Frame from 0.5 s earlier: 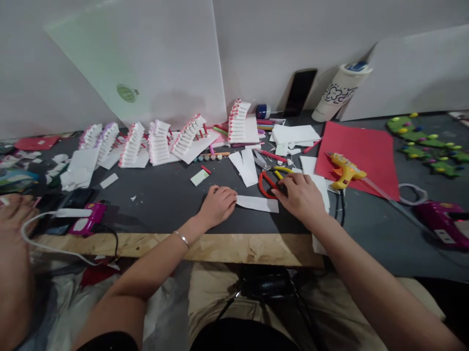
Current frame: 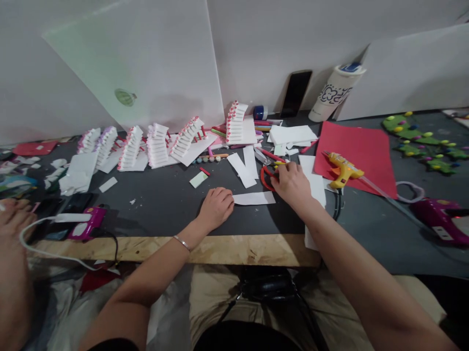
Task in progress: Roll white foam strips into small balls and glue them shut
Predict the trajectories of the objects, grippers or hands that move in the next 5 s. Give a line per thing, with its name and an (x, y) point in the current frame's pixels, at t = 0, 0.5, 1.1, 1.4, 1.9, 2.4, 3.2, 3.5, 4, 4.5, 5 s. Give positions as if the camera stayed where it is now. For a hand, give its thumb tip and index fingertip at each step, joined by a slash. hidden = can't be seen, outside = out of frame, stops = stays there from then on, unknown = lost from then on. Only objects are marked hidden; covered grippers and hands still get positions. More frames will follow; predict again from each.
white foam strip: (250, 199) (239, 194) (244, 196) (246, 197) (246, 201) stops
left hand: (232, 203)/(232, 204) (230, 199)/(229, 201) (229, 200)/(227, 202) (229, 201)/(226, 205) (227, 207)/(226, 208) (227, 206)/(223, 209) (226, 206)/(221, 210) (226, 206)/(221, 210) (225, 207)/(220, 210) (225, 205)/(231, 205) (232, 204)/(232, 208)
right hand: (271, 178)/(275, 173) (248, 195)/(248, 197) (263, 197)/(262, 198) (265, 199)/(265, 200) (267, 203)/(268, 205) (267, 200)/(271, 204) (266, 199)/(274, 205) (266, 199)/(276, 206) (266, 197)/(277, 205) (268, 197)/(271, 198) (266, 200)/(268, 202)

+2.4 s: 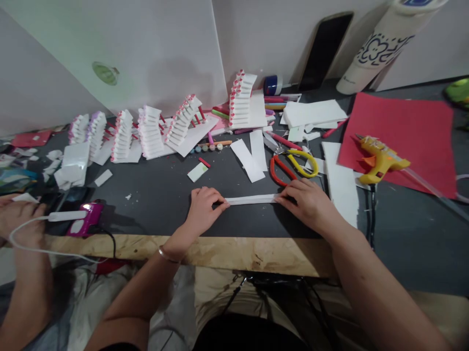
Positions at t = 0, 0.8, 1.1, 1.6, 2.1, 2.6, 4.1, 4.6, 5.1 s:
white foam strip: (253, 199) (252, 199) (251, 199) (253, 200) (255, 200) (253, 199) (259, 209) (243, 208) (246, 212)
left hand: (228, 203)/(224, 207) (227, 203)/(222, 208) (227, 203)/(222, 208) (226, 204)/(221, 208) (226, 202)/(233, 202) (234, 203)/(234, 206) (259, 213)/(257, 201) (241, 207)/(236, 217) (246, 211)/(240, 218)
right hand: (275, 198)/(280, 201) (274, 197)/(284, 202) (275, 196)/(286, 203) (275, 195)/(287, 203) (277, 193)/(281, 195) (275, 198)/(276, 200) (272, 209)/(270, 213) (288, 199)/(286, 201) (257, 210)/(259, 216)

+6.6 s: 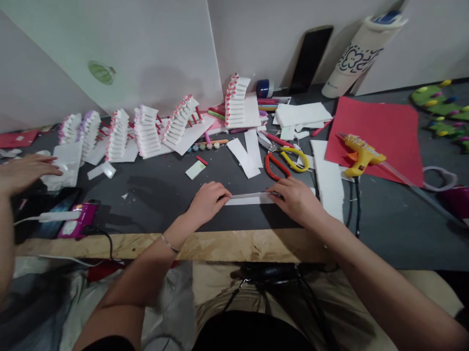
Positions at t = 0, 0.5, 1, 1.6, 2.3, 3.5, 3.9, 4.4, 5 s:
white foam strip: (249, 199) (251, 199) (254, 200) (253, 200) (250, 180) (248, 216) stops
left hand: (229, 198)/(230, 200) (227, 200)/(228, 201) (229, 205)/(227, 204) (232, 199)/(232, 201) (228, 181)/(227, 185) (222, 213)/(221, 218) (225, 208)/(224, 213) (222, 210)/(228, 212) (223, 211)/(230, 213)
right hand: (270, 194)/(268, 195) (280, 198)/(272, 198) (279, 204)/(274, 200) (274, 196)/(275, 198) (273, 180)/(272, 183) (275, 215)/(273, 219) (274, 210)/(273, 213) (276, 212)/(270, 215) (282, 215)/(267, 214)

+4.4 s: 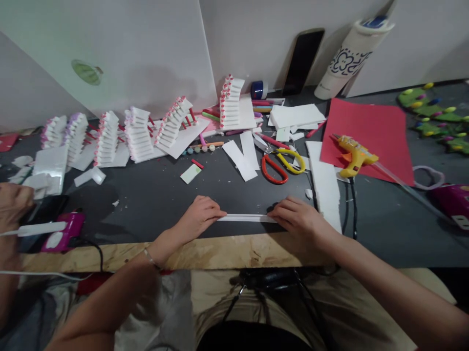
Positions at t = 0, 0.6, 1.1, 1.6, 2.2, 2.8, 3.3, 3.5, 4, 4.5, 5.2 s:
left hand: (220, 216)/(226, 217) (221, 217)/(228, 217) (228, 229)/(230, 220) (247, 240)/(245, 215) (242, 238)/(243, 217) (213, 233)/(212, 215) (246, 213)/(241, 213) (247, 218)/(242, 215) (249, 217)/(244, 215) (247, 216)/(244, 216) (234, 215)/(235, 220)
right hand: (274, 216)/(269, 219) (281, 219)/(266, 218) (286, 231)/(269, 219) (287, 234)/(271, 218) (248, 242)/(247, 217) (268, 246)/(269, 219) (268, 245)/(269, 219) (267, 245)/(269, 219) (265, 247)/(269, 219) (274, 215)/(268, 205) (251, 213)/(251, 216)

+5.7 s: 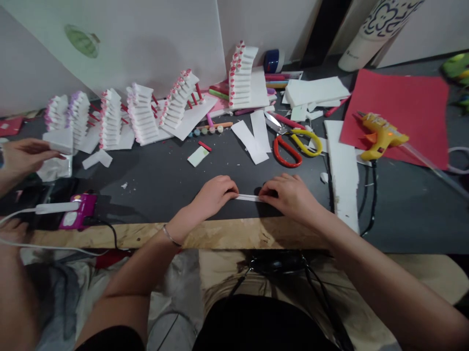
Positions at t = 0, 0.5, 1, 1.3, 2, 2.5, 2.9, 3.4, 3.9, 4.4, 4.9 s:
left hand: (236, 194)/(236, 198) (232, 193)/(235, 198) (227, 196)/(233, 198) (230, 198)/(230, 199) (229, 213)/(234, 198) (249, 225)/(246, 197) (249, 223)/(249, 197) (248, 223)/(249, 197) (251, 225)/(248, 199) (242, 196)/(242, 198) (243, 194)/(241, 198)
right hand: (261, 195)/(262, 199) (265, 196)/(262, 199) (266, 198)/(257, 200) (268, 199)/(256, 199) (272, 210)/(260, 198) (274, 213)/(260, 199) (291, 216)/(278, 203) (272, 197)/(271, 198) (276, 204)/(271, 203) (269, 194)/(274, 200) (270, 192)/(273, 197)

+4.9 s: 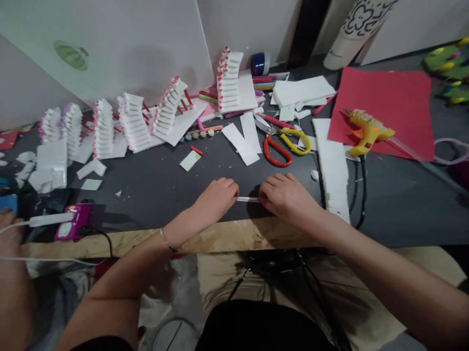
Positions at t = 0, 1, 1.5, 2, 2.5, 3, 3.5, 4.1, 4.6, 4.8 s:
white foam strip: (247, 199) (245, 200) (246, 200) (243, 197) (241, 195) (244, 197) (249, 197) (252, 187) (246, 165) (237, 158)
left hand: (236, 197)/(234, 201) (230, 206)/(238, 202) (229, 198)/(227, 200) (223, 193)/(222, 199) (221, 192)/(224, 195) (215, 200)/(228, 196) (231, 197)/(227, 199) (232, 191)/(234, 192) (235, 172)/(238, 181) (228, 167)/(231, 175)
right hand: (262, 193)/(265, 198) (264, 207)/(256, 202) (264, 197)/(265, 201) (262, 197)/(265, 201) (266, 199)/(263, 202) (275, 207)/(262, 201) (270, 204)/(263, 203) (273, 184)/(272, 192) (265, 160)/(264, 166) (250, 153)/(252, 146)

